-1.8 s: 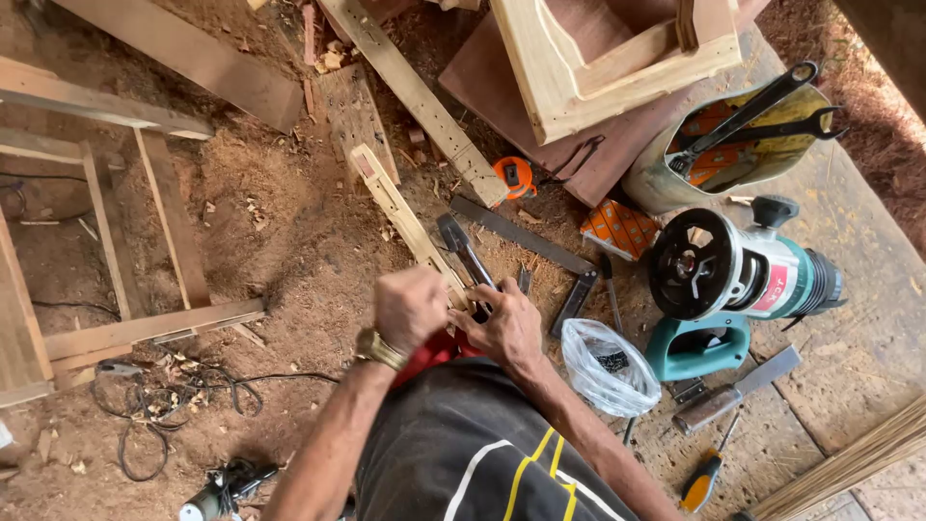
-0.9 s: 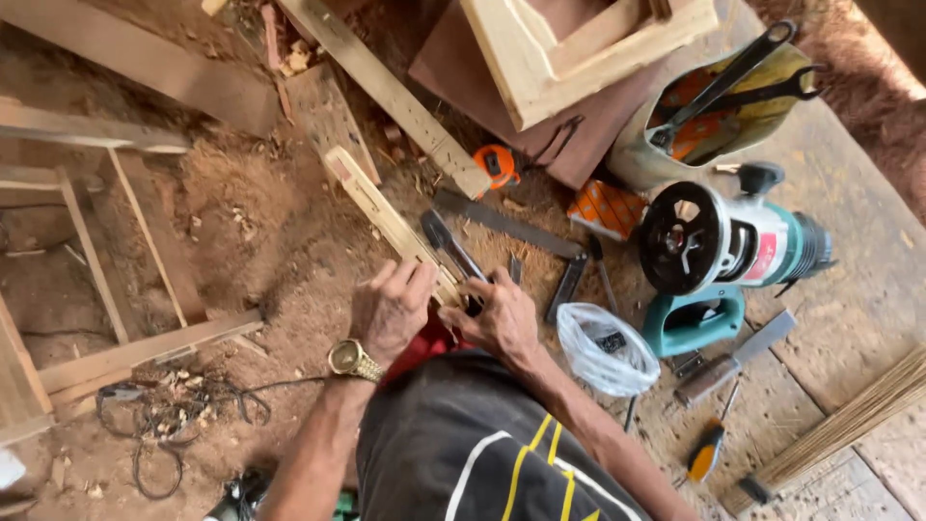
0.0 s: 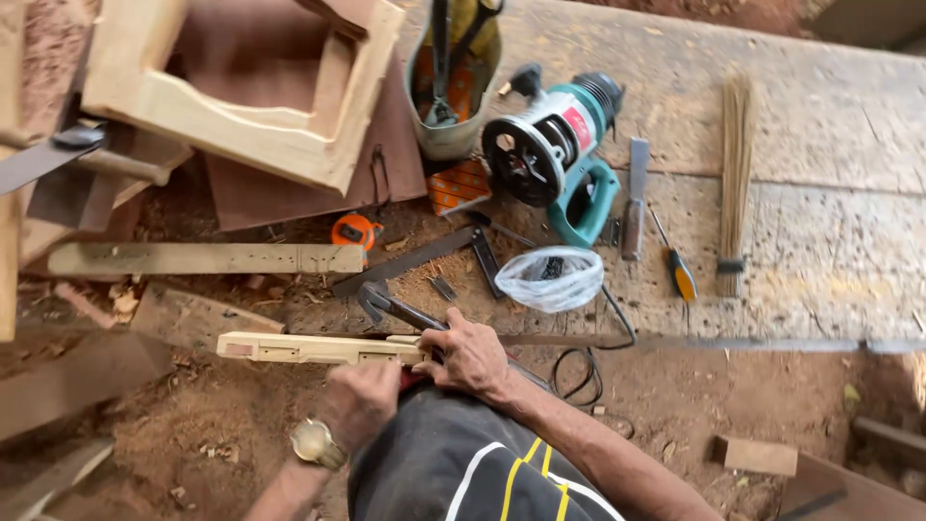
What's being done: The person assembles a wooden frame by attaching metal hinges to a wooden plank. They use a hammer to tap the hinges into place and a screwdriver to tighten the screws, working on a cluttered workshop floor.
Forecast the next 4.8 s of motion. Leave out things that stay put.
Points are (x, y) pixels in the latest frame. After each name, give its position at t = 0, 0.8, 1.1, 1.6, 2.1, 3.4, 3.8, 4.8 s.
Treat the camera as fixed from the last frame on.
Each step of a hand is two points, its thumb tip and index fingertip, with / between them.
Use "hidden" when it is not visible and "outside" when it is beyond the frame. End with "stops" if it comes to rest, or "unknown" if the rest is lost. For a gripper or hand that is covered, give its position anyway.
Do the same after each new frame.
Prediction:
claw hammer: (427, 324) (427, 323) (436, 324) (577, 328) (696, 255) (717, 268) stops
small orange cardboard box: (460, 187) (460, 187) (460, 187) (460, 187) (460, 187) (472, 212) (475, 208) (482, 226)
left hand: (398, 368)/(386, 379) (312, 300)/(312, 309) (366, 269)/(364, 273) (421, 268)/(422, 262) (440, 286)/(412, 276) (468, 232)/(463, 183) (469, 224)/(455, 185) (480, 259)/(460, 230)
right hand: (419, 372)/(426, 349) (412, 372)/(419, 351) (424, 379)/(425, 341) (564, 332)/(583, 313) (682, 271)/(709, 248) (493, 208)/(487, 186) (498, 218)/(496, 184) (530, 228)/(525, 213)

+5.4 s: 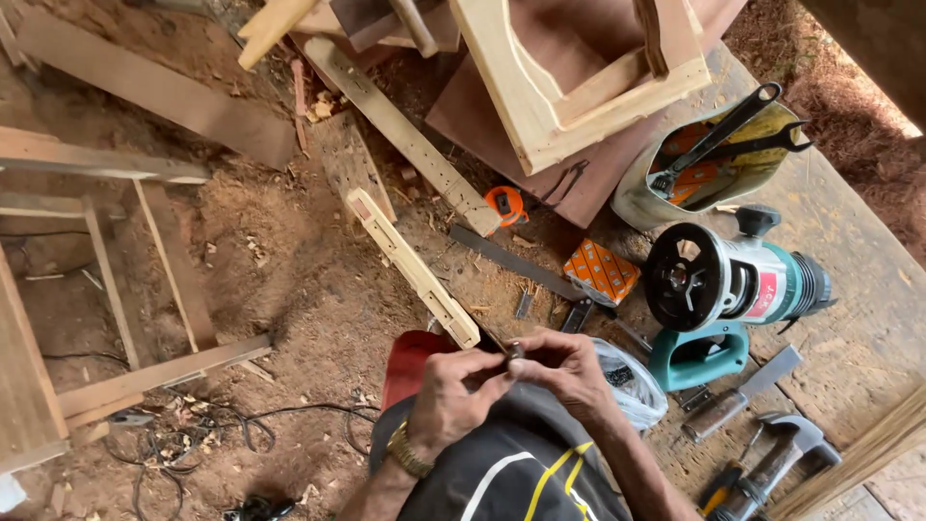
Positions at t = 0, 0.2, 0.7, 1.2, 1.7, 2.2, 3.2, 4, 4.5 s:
small metal hinge: (506, 357) (475, 385) (493, 408) (451, 363) (396, 328) (377, 318) (385, 257) stops
left hand: (517, 375)/(510, 358) (484, 406)/(487, 394) (487, 423)/(493, 421) (460, 372)/(461, 370) (400, 332)/(398, 330) (380, 320)/(380, 320) (388, 259)/(388, 263) (391, 259)/(392, 259) (396, 257)/(393, 271)
right hand: (517, 364)/(517, 347) (486, 392)/(484, 378) (502, 410)/(494, 398) (528, 375)/(527, 369) (608, 384)/(614, 380) (648, 391)/(644, 389) (482, 327)/(470, 321) (442, 308)/(431, 303) (434, 295)/(429, 287)

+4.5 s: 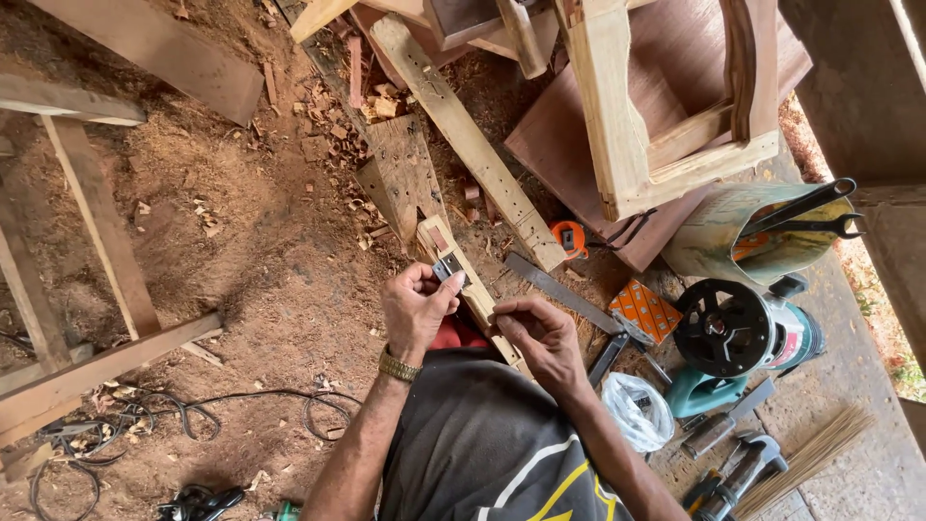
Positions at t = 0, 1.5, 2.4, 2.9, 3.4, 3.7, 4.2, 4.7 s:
right hand: (502, 322)/(495, 311) (456, 263)/(447, 250) (450, 264)/(447, 258) (453, 268)/(449, 257) (453, 273)/(446, 243) (452, 267)/(448, 258) (449, 264)/(447, 253) (576, 359)/(585, 354)

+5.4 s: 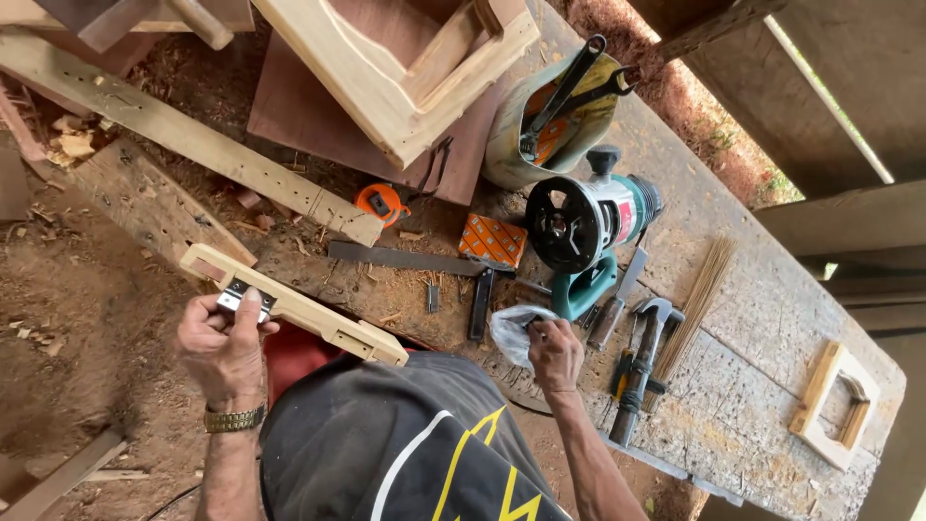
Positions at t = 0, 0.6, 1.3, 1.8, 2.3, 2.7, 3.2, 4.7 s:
claw hammer: (641, 365) (641, 365) (641, 365) (641, 365) (641, 365) (641, 365) (641, 365) (719, 295)
small metal hinge: (245, 300) (254, 295) (252, 296) (259, 291) (255, 288) (256, 285) (260, 286) (224, 295)
left hand: (250, 288)/(239, 298) (256, 286)/(250, 291) (245, 287)/(246, 296) (261, 285)/(261, 295) (260, 284)/(261, 293) (263, 283)/(263, 295) (266, 284)/(266, 292) (228, 291)/(223, 299)
right hand: (532, 327)/(537, 325) (535, 327)/(539, 323) (481, 324)/(477, 319) (287, 296)/(284, 287) (286, 303)/(277, 294) (277, 315)/(270, 298) (284, 309)/(288, 297) (638, 352)/(639, 336)

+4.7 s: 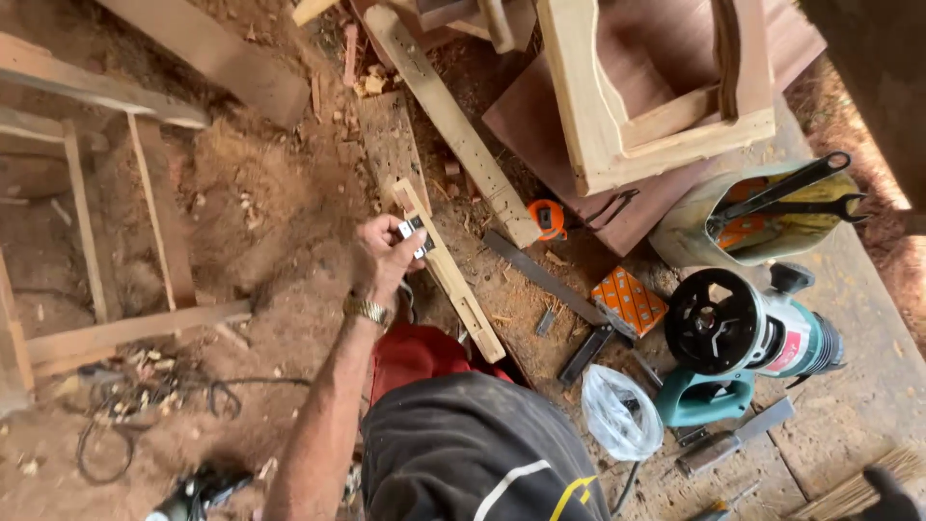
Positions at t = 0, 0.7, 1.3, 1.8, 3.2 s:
claw hammer: (886, 492) (436, 270) (442, 266) (447, 273) (467, 292)
right hand: (744, 503)/(752, 486) (465, 302)/(447, 257) (465, 302)/(445, 254) (459, 296)/(441, 247) (477, 333)/(468, 288)

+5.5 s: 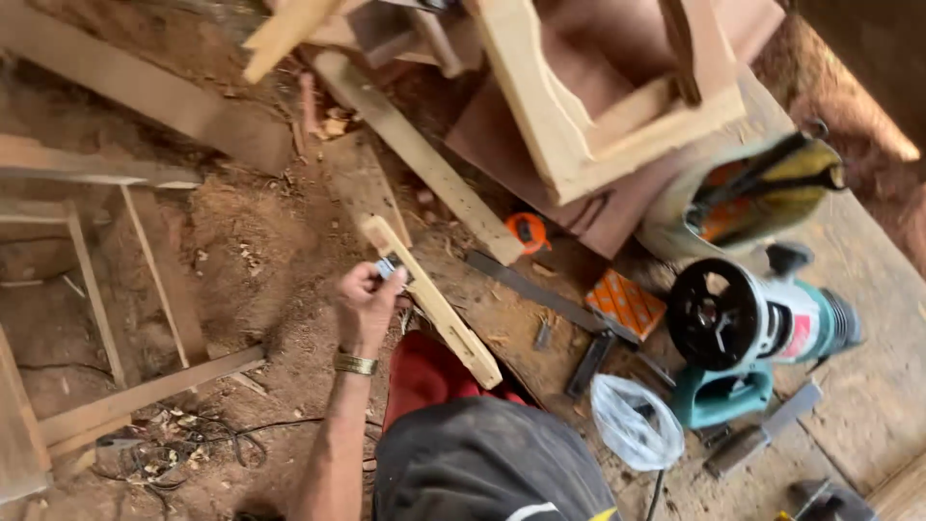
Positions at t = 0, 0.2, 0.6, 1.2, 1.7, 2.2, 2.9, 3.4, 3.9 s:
yellow and black screwdriver: hidden hidden (402, 288) (396, 274) (386, 267) (412, 271) (409, 281) (383, 271) (420, 282)
small metal hinge: (392, 268) (386, 277) (383, 273) (384, 270) (378, 275) (388, 278) stops
left hand: (399, 269)/(394, 272) (393, 274)/(390, 280) (389, 268)/(389, 278) (388, 270)/(391, 284) (381, 273)/(385, 283) (389, 277)/(390, 290) stops

